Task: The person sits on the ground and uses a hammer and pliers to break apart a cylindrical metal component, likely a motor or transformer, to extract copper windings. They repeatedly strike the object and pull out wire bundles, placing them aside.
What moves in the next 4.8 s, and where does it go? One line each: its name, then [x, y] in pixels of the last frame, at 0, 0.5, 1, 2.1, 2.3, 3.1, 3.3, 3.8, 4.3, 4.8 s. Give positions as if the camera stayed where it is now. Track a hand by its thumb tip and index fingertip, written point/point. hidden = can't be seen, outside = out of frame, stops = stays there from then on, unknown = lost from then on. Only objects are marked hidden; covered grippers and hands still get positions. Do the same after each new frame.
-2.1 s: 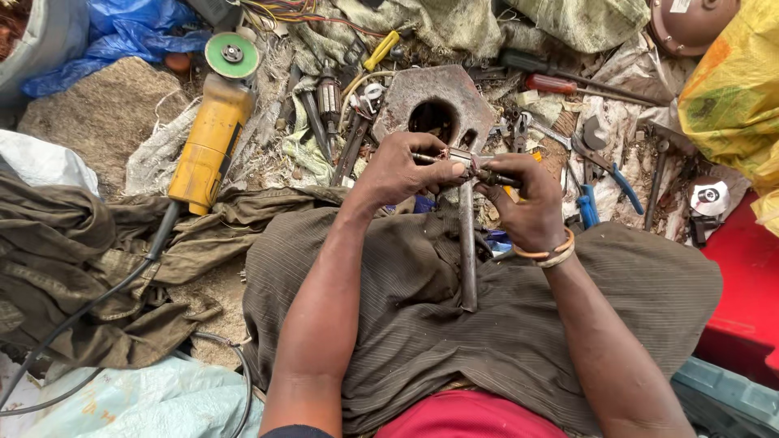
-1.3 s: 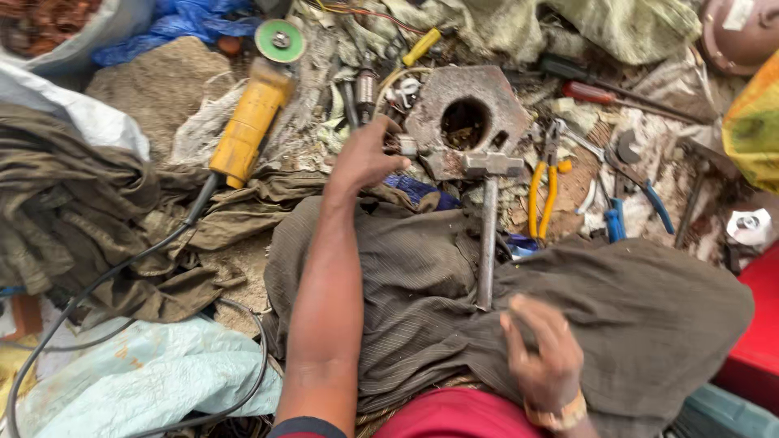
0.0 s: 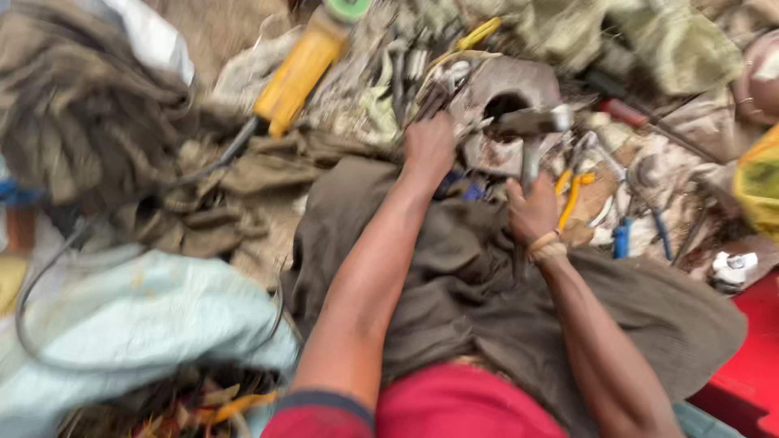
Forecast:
steel hammer: [531, 162] [584, 127] [751, 121] outside [605, 121] [540, 197] stops
cylindrical motor rotor with shaft: [460, 131] [462, 136] [466, 137] [464, 139] [466, 137] [499, 154] [497, 159] [466, 137] [460, 140] [463, 156]
left hand: [441, 135]/[445, 128] [440, 141]/[442, 135] [447, 140]/[448, 134] [444, 148]/[441, 140] [441, 149]/[440, 142] [480, 156]/[496, 128] [484, 172]/[491, 144] [442, 145]/[460, 122] [438, 147]/[446, 125] [449, 166]/[451, 154]
right hand: [505, 179]/[512, 175] [516, 157]/[534, 143] [752, 105]/[775, 107] [770, 126]/outside [524, 158]/[547, 149] [514, 172]/[526, 152] [521, 163]/[526, 149] [577, 151]/[583, 139] [523, 208]/[535, 193] [557, 140]/[571, 140]

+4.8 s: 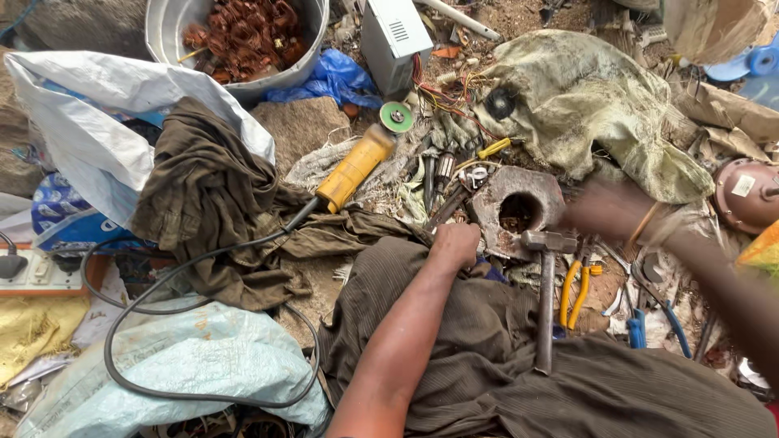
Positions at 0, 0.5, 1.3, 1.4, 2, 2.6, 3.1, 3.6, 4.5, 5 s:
steel hammer: [548, 286] [548, 286] [545, 280] [546, 280] [636, 292] stops
yellow-handled pliers: [577, 277] [577, 277] [577, 277] [577, 277] [594, 263] outside [698, 391] [655, 351] [669, 311] [652, 288]
cylindrical motor rotor with shaft: [478, 243] [483, 236] [475, 204] [463, 198] [474, 209] [528, 301] [550, 287] [562, 253] [559, 274] [564, 233]
left hand: [465, 251]/[467, 241] [464, 232]/[465, 219] [490, 223]/[474, 195] [482, 213]/[460, 188] [493, 223]/[471, 198] [549, 309]/[518, 298] [558, 306]/[550, 265] [587, 274]/[576, 229] [574, 299]/[581, 216] [506, 272]/[496, 218]
right hand: [562, 235]/[574, 235] [495, 299]/[500, 275] [523, 282]/[569, 271] [525, 280]/[534, 276] [551, 282]/[586, 277] outside/[771, 288] [600, 344]/[586, 309] [567, 338]/[552, 306] [592, 317]/[610, 285] [608, 293]/[621, 289]

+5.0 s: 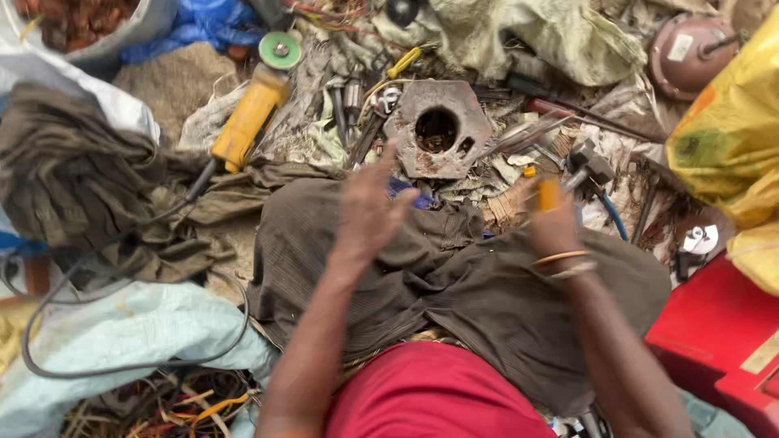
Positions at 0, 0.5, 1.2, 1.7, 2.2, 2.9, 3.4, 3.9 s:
yellow-handled pliers: [547, 189] [536, 138] [454, 139] [529, 145] [532, 144] [537, 142] [533, 143] [691, 130]
cylindrical motor rotor with shaft: [481, 145] [494, 110] [467, 82] [503, 103] [501, 108] [498, 115] [502, 108] hidden
left hand: [417, 199]/[391, 146] [319, 210]/[300, 190] [778, 374]/outside [329, 192]/[327, 181] [319, 201]/[325, 192] [316, 193]/[320, 185] [312, 192]/[318, 183] [321, 200]/[324, 188]
right hand: [536, 197]/[551, 190] [539, 158]/[548, 140] [428, 133]/[437, 141] [529, 160]/[544, 131] [637, 135]/[663, 92] [559, 160]/[553, 118] [560, 144]/[569, 105] [610, 136]/[624, 108]

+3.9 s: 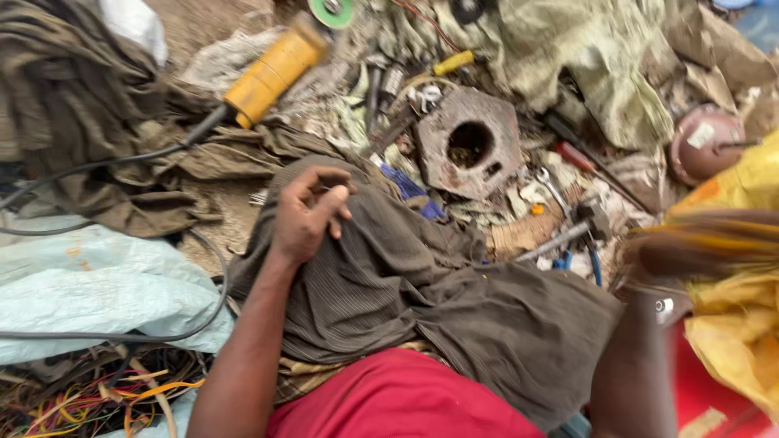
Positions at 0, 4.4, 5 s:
left hand: [339, 191]/[343, 178] [314, 181]/[300, 167] [315, 179]/[300, 165]
right hand: [637, 210]/[662, 189] [723, 178]/[767, 157] [741, 184]/[778, 159]

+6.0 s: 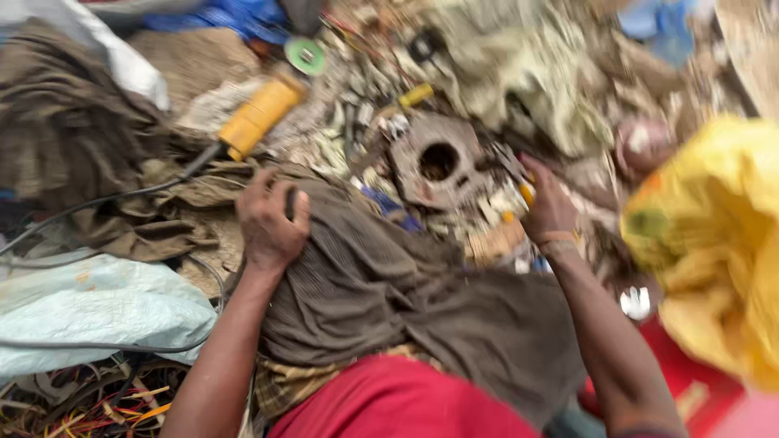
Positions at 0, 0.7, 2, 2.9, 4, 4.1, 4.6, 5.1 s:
yellow-handled pliers: [523, 185] [563, 172] [482, 246] [448, 271] [479, 223] stops
cylindrical motor rotor with shaft: [493, 148] [537, 137] [462, 202] hidden hidden hidden hidden hidden
small copper winding bundle: hidden hidden [431, 170] [431, 170] [435, 164] [444, 162] [389, 190] hidden
white woven sack: [97, 43] [97, 43] [97, 43] outside outside stops
left hand: [302, 196]/[288, 184] [301, 196]/[286, 183] [391, 216]/[381, 192] [23, 9]/outside [287, 266]/[281, 247] [307, 252]/[302, 237] [401, 191]/[411, 172] [285, 151]/[251, 121]
right hand: [539, 199]/[533, 170] [581, 173]/[581, 152] [457, 265]/[469, 250] [448, 267]/[441, 254] [426, 165]/[440, 159] [441, 167]/[446, 162] [444, 234]/[434, 225] [460, 314]/[464, 301]

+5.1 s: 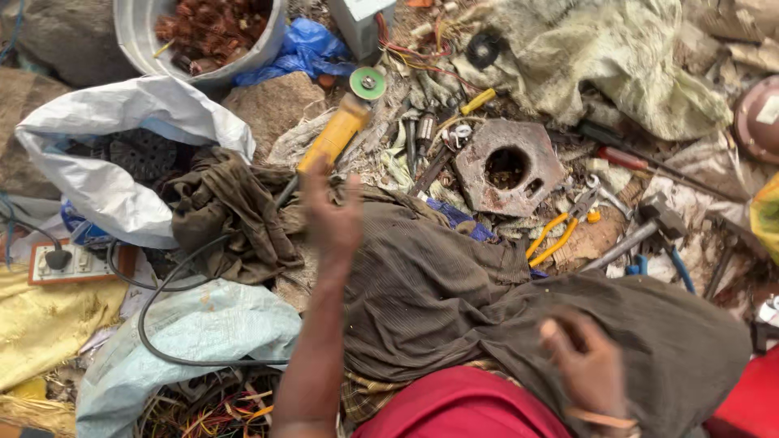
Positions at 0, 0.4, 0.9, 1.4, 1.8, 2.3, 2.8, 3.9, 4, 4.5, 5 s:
steel hammer: [633, 238] [633, 238] [633, 238] [635, 239] [618, 238] [598, 224] [590, 192] [509, 210] [533, 211] [555, 230] [552, 230]
cylindrical motor rotor with shaft: [426, 127] [426, 127] [428, 130] [453, 178] [449, 182] [458, 180] [466, 181] [460, 183] [464, 182] [457, 179] [464, 174]
left hand: [355, 176]/[324, 152] [435, 134]/[418, 121] [439, 132]/[418, 131] [449, 193]/[445, 169] [440, 197]/[441, 178] [434, 180]/[439, 175] [447, 181]/[447, 175] [447, 186]/[442, 184] [447, 184]/[443, 183] [451, 193]/[443, 167] [466, 188]/[461, 160]
right hand: [544, 328]/[549, 314] [573, 285]/[580, 269] [596, 259]/[607, 253] [604, 237]/[651, 225] [622, 206]/[624, 214] [568, 234]/[583, 221] [558, 212]/[569, 212] [508, 224]/[523, 213] [511, 231]/[526, 224] [532, 251]/[545, 254] [537, 238]/[564, 219]

